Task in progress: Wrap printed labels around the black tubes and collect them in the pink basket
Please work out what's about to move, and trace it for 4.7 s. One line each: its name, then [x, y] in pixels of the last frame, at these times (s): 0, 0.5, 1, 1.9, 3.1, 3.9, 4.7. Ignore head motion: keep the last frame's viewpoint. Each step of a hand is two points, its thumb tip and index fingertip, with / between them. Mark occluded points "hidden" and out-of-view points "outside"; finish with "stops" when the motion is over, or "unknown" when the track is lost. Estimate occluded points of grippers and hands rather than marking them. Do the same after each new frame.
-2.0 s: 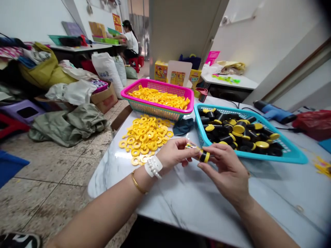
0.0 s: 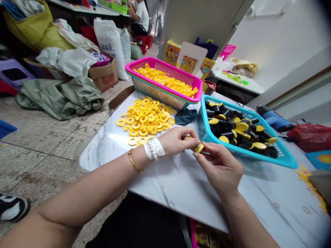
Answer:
black tube with yellow cap: [196, 146] [195, 143] [195, 143] [199, 149] [201, 154] hidden hidden
yellow printed label sleeve: [193, 145] [191, 141] [197, 143] [199, 149] [199, 153] hidden hidden
left hand: [203, 143]/[197, 145] [203, 147]/[204, 146] [203, 151]/[201, 146] [205, 139]/[194, 147] [207, 140]/[198, 153] [206, 163]/[200, 166] [210, 156]/[201, 156]
right hand: [197, 156]/[202, 146] [199, 150]/[201, 144] [203, 145]/[199, 147] [205, 154]/[207, 152] [199, 162]/[203, 149] [238, 229]/[232, 218] [205, 159]/[205, 159]

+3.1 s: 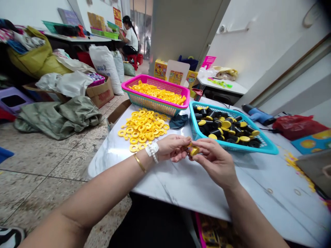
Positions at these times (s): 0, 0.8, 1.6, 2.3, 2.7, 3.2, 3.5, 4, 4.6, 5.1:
yellow printed label sleeve: hidden hidden [196, 152] [206, 153] [206, 154] [202, 149] [203, 149] [198, 152] [191, 144] [190, 141]
black tube with yellow cap: hidden hidden hidden hidden hidden hidden hidden hidden [222, 129] [203, 144]
left hand: [195, 138]/[191, 150] [200, 159]/[195, 163] [201, 152]/[195, 153] [200, 145]/[196, 156] [204, 150]/[199, 156] [198, 151]/[195, 152] [201, 151]/[199, 152] [198, 150]/[195, 154] [192, 139]/[187, 142] [191, 137]/[186, 141]
right hand: [192, 157]/[193, 146] [236, 215]/[229, 205] [198, 155]/[198, 155] [210, 151]/[206, 158] [207, 155]/[203, 156] [202, 151]/[202, 158] [203, 154]/[203, 160] [215, 137]/[216, 143] [220, 134]/[223, 128] [205, 148]/[206, 141]

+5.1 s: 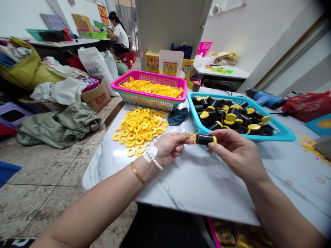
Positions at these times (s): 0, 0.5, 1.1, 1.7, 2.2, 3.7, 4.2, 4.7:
yellow printed label sleeve: [191, 138] [189, 140] [190, 139] [193, 139] [198, 138] [194, 143] [198, 151] [198, 150]
black tube with yellow cap: [206, 140] [201, 143] [204, 141] [201, 142] [205, 140] [195, 143] [199, 151] [199, 151]
left hand: [191, 134]/[187, 138] [189, 135]/[187, 138] [189, 134]/[187, 137] [194, 132]/[188, 138] [199, 142]/[189, 132] [201, 149]/[201, 139] [203, 141]/[193, 151] [201, 139]/[196, 150]
right hand: [209, 144]/[209, 135] [208, 150]/[206, 141] [207, 147]/[209, 137] [204, 150]/[206, 140] [206, 148]/[209, 138] [202, 150]/[202, 142] [201, 150]/[199, 144] [205, 155]/[206, 149]

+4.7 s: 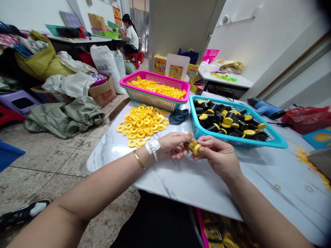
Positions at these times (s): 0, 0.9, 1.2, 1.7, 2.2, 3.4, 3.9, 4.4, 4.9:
yellow printed label sleeve: hidden hidden [221, 151] [198, 148] [195, 153] [199, 143] stops
yellow printed label sleeve: hidden hidden hidden [193, 156] [183, 161] stops
left hand: [197, 135]/[192, 147] [201, 155]/[195, 155] [199, 153]/[194, 154] [198, 152]/[196, 153] [194, 150]/[190, 150] [195, 133]/[193, 143] [197, 136]/[195, 143] [198, 135]/[193, 143] [200, 139]/[192, 140]
right hand: [199, 150]/[200, 146] [250, 190]/[242, 185] [220, 154]/[218, 155] [200, 151]/[199, 140] [198, 150]/[201, 155] [204, 137]/[202, 147] [205, 138]/[205, 150] [208, 138]/[207, 151] [205, 140]/[205, 150]

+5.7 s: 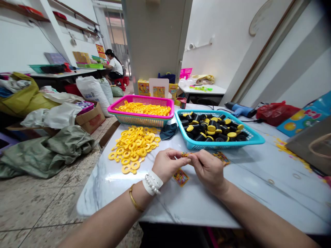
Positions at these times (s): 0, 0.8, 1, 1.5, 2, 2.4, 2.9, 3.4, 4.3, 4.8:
yellow printed label sleeve: [186, 156] [180, 149] [180, 148] [178, 147] [181, 147] [184, 147] [178, 154] [181, 151] [181, 154] [183, 157]
black tube with yellow cap: hidden [204, 134] [198, 142] [189, 147] [192, 147] [192, 147] [181, 154] [183, 152] [182, 154] [184, 158]
left hand: [192, 159]/[187, 159] [179, 147]/[177, 148] [178, 146]/[177, 148] [177, 146]/[178, 146] [176, 144]/[177, 147] [178, 142]/[179, 147] [190, 156]/[184, 156] [189, 155]/[186, 152] [185, 148]/[180, 155] [184, 145]/[184, 161]
right hand: [190, 156]/[190, 162] [202, 137]/[206, 131] [199, 146]/[201, 135] [189, 150]/[195, 145] [190, 153]/[196, 145] [193, 153]/[199, 145] [184, 161]/[184, 150] [188, 159]/[187, 150] [187, 153]/[185, 154] [189, 160]/[188, 154]

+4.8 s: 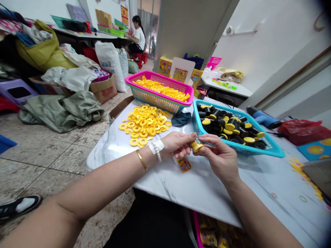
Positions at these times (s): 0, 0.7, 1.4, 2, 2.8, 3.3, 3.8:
yellow printed label sleeve: [195, 145] [219, 192] hidden hidden hidden hidden hidden
black tube with yellow cap: [196, 145] [220, 196] hidden hidden hidden hidden hidden
yellow printed label sleeve: hidden hidden [223, 158] [200, 147] [197, 147] [207, 148] [202, 150]
left hand: [200, 132]/[194, 149] [214, 161]/[206, 161] [194, 144]/[190, 148] [206, 152]/[197, 154] [195, 141]/[190, 145] [204, 145]/[201, 155] [202, 147]/[201, 148]
right hand: [200, 149]/[201, 143] [229, 211]/[231, 209] [227, 162]/[227, 161] [205, 155]/[203, 147] [202, 148]/[198, 156] [213, 145]/[213, 160] [208, 147]/[207, 161]

